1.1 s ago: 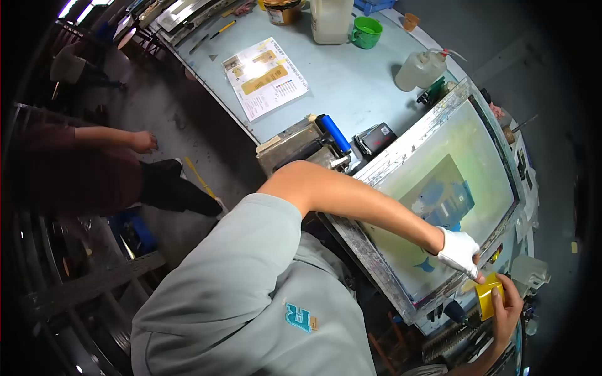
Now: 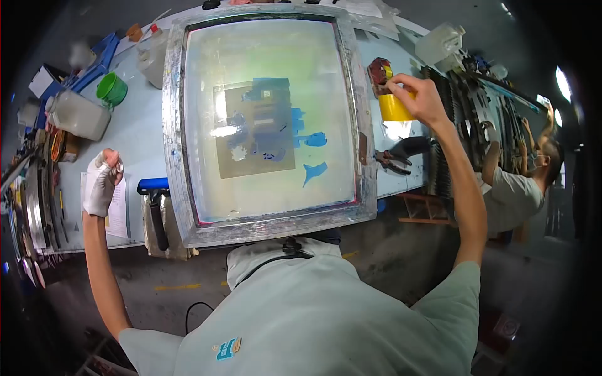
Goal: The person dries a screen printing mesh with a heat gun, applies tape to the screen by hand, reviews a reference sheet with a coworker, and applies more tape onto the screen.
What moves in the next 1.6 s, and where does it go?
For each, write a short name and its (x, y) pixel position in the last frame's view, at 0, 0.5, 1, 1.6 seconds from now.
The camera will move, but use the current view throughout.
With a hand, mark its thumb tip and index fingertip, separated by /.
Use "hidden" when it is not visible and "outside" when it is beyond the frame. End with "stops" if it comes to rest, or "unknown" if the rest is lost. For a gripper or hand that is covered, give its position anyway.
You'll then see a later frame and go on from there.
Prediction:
yellowish roll of clear tape: (397, 103) (383, 107) (380, 116) (377, 117)
left hand: (111, 152)/(111, 163) (123, 142)/(123, 151) (121, 145)/(124, 159) (115, 146)/(120, 155)
right hand: (394, 88)/(393, 86) (379, 101)/(385, 92) (379, 131)/(388, 139) (363, 89)/(370, 98)

